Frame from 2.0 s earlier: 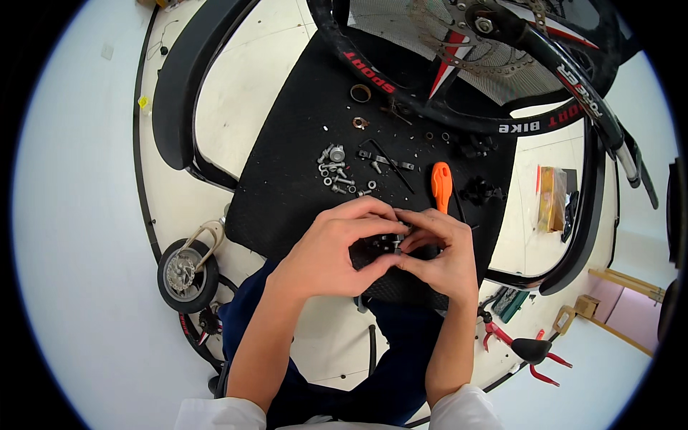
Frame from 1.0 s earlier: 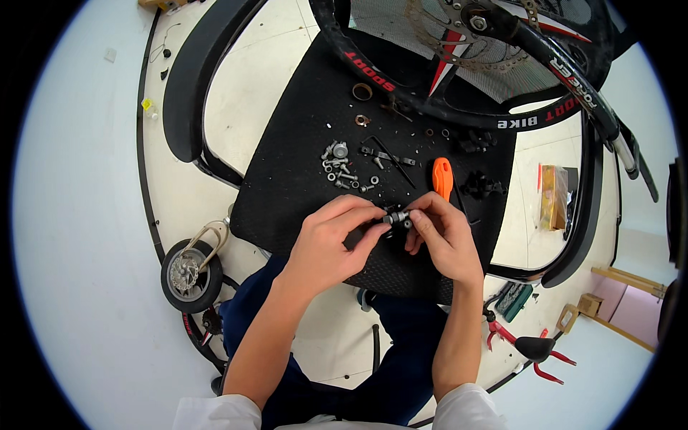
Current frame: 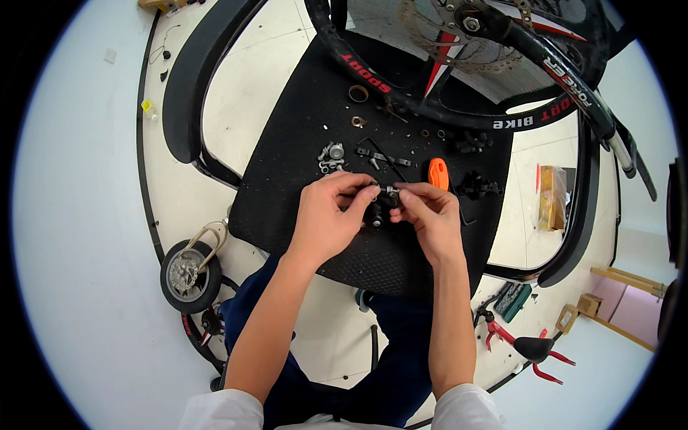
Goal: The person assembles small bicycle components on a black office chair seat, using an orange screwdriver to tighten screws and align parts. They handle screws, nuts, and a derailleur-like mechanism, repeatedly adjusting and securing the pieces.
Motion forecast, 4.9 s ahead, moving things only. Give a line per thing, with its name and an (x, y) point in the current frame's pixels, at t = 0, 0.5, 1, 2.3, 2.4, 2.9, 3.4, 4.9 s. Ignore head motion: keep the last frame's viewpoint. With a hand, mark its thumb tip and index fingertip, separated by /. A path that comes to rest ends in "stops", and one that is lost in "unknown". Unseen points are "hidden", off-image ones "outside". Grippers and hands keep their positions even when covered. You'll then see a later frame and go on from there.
left hand: (373, 191)/(371, 186) (373, 186)/(373, 184) (374, 185)/(372, 183) (373, 185)/(375, 182) (373, 185)/(376, 183) (373, 185)/(375, 182) (373, 186)/(372, 183) (389, 201)/(382, 179)
right hand: (402, 191)/(396, 187) (399, 186)/(397, 199) (402, 186)/(396, 183) (400, 190)/(394, 192) (397, 191)/(392, 196) (397, 192)/(392, 200) (396, 188)/(391, 202) (432, 201)/(437, 196)

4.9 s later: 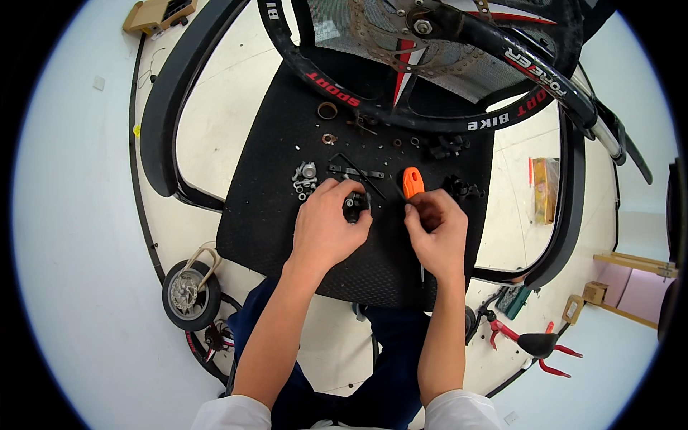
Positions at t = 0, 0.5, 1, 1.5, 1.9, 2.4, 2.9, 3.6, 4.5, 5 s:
black brake caliper: (356, 205) (349, 213) (359, 223) stops
large black hex key: (421, 218) (397, 218) (397, 218) (390, 217) (381, 212) (385, 214) stops
left hand: (367, 213)/(359, 193) (360, 223)/(360, 200) (352, 215)/(363, 199) (348, 211)/(353, 199) (347, 209)/(350, 206) (350, 212)/(353, 203) (352, 213)/(355, 203) (354, 210)/(357, 200) (353, 214)/(356, 204) (350, 210)/(353, 198)
right hand: (410, 210)/(415, 205) (404, 226)/(407, 217) (397, 221)/(401, 214) (387, 220)/(391, 214) (385, 217)/(389, 212) (390, 218)/(394, 213) (391, 219)/(393, 211) (393, 218)/(396, 213) (394, 215)/(398, 208) (390, 217)/(392, 209)

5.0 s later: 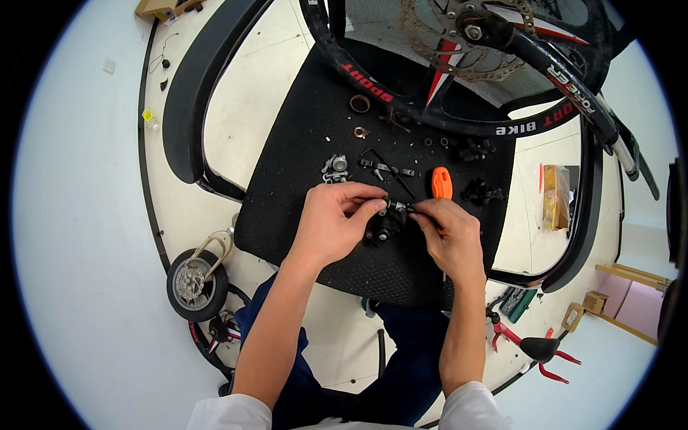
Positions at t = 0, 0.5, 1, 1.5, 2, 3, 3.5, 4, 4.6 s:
black brake caliper: (389, 220) (394, 219) (378, 204) (373, 201) (372, 200) (357, 195) (335, 174) (383, 210) (397, 251)
large black hex key: (417, 212) (425, 218) (424, 209) (422, 200) (423, 202) (414, 194) (393, 174) (441, 193) (430, 223)
left hand: (379, 206)/(381, 195) (408, 226)/(406, 203) (395, 202)/(392, 198) (397, 197)/(391, 201) (395, 197)/(390, 201) (380, 189)/(377, 194) (357, 172)/(353, 177) (391, 193)/(395, 199) (409, 200)/(420, 223)
right hand: (417, 215)/(420, 207) (418, 220)/(419, 210) (427, 246)/(435, 230) (400, 367)/(403, 353) (373, 359)/(368, 344) (372, 397)/(326, 390) (331, 383)/(312, 360) (469, 206)/(470, 179) (509, 193)/(482, 235)

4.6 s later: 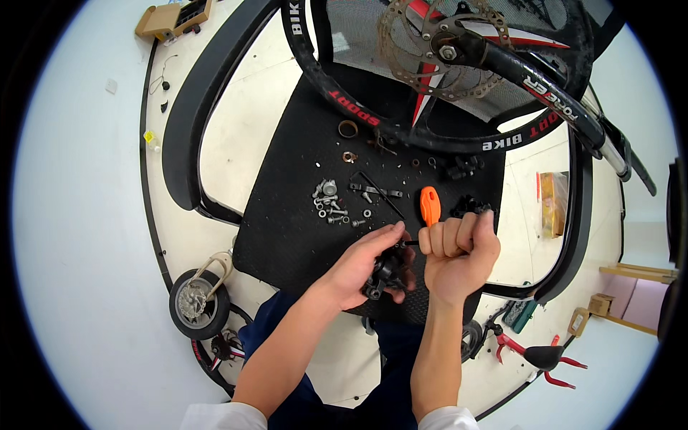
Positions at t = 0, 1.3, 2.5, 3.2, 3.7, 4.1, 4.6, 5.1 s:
black brake caliper: (387, 270) (403, 272) (390, 266) (394, 269) (390, 292) (403, 263) (390, 244) (384, 220)
large black hex key: (415, 243) (429, 241) (430, 229) (410, 236) (415, 231) (419, 227) (414, 228) (411, 228)
left hand: (397, 220)/(409, 243) (415, 230)/(420, 243) (389, 237)/(410, 246) (397, 234)/(404, 242) (410, 232)/(412, 277) (406, 219)/(404, 244) (384, 199)/(392, 224) (397, 205)/(378, 203)
right hand: (492, 210)/(468, 251) (518, 216)/(488, 255) (436, 228)/(449, 265) (415, 230)/(435, 260) (414, 261)/(432, 264) (413, 236)/(413, 254) (422, 240)/(420, 247) (412, 240)/(400, 268)

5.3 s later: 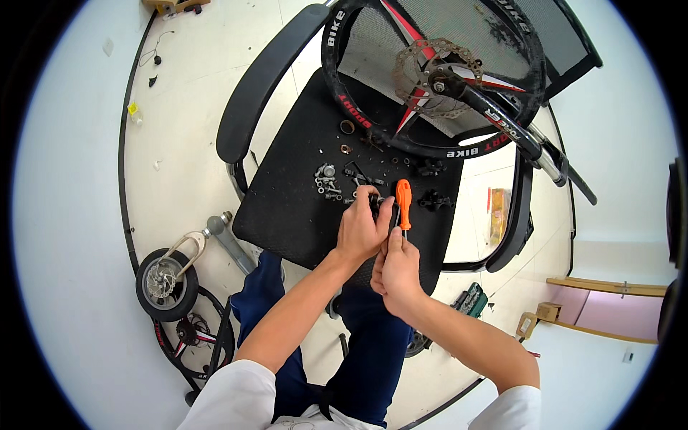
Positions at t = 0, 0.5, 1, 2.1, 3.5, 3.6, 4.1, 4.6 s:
black brake caliper: (375, 205) (393, 257) (387, 279) (406, 282) (340, 193) (343, 189) (353, 184) (356, 184)
large black hex key: (393, 217) (373, 251) hidden hidden (376, 192) hidden hidden hidden
left hand: (389, 199)/(374, 192) (408, 221)/(405, 230) (406, 268)/(396, 278) (412, 299)/(407, 291) (333, 171)/(344, 173) (334, 166)/(343, 166) (346, 179)/(341, 169) (352, 199)/(345, 172)
right hand: (397, 226)/(386, 249) (384, 260)/(397, 243) (362, 249)/(377, 250) (395, 213)/(421, 233) (375, 196)/(381, 187) (371, 198)/(376, 188) (370, 195)/(368, 190) (367, 189)/(363, 190)

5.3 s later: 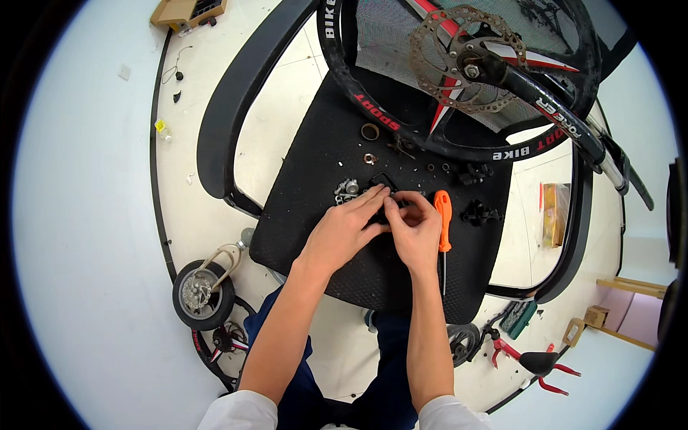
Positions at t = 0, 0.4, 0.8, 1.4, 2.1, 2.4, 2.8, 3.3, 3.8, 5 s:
black brake caliper: (383, 211) (380, 196) (380, 206) (383, 208) (382, 212) (381, 210) (385, 214) (396, 210) (406, 211) (420, 227)
left hand: (382, 225)/(386, 190) (372, 199)/(364, 178) (378, 209)/(367, 191) (383, 211)/(373, 196) (382, 220)/(377, 203) (379, 215)/(374, 195) (381, 221)/(379, 202) (382, 221)/(384, 203) (389, 229)/(389, 215) (417, 245)/(409, 228)
right hand: (386, 201)/(390, 202) (401, 204)/(405, 188) (386, 225)/(389, 200) (387, 224)/(391, 203) (386, 232)/(388, 194) (384, 228)/(386, 192) (389, 232)/(388, 196) (402, 221)/(402, 190) (425, 211)/(416, 183) (436, 194)/(426, 201)

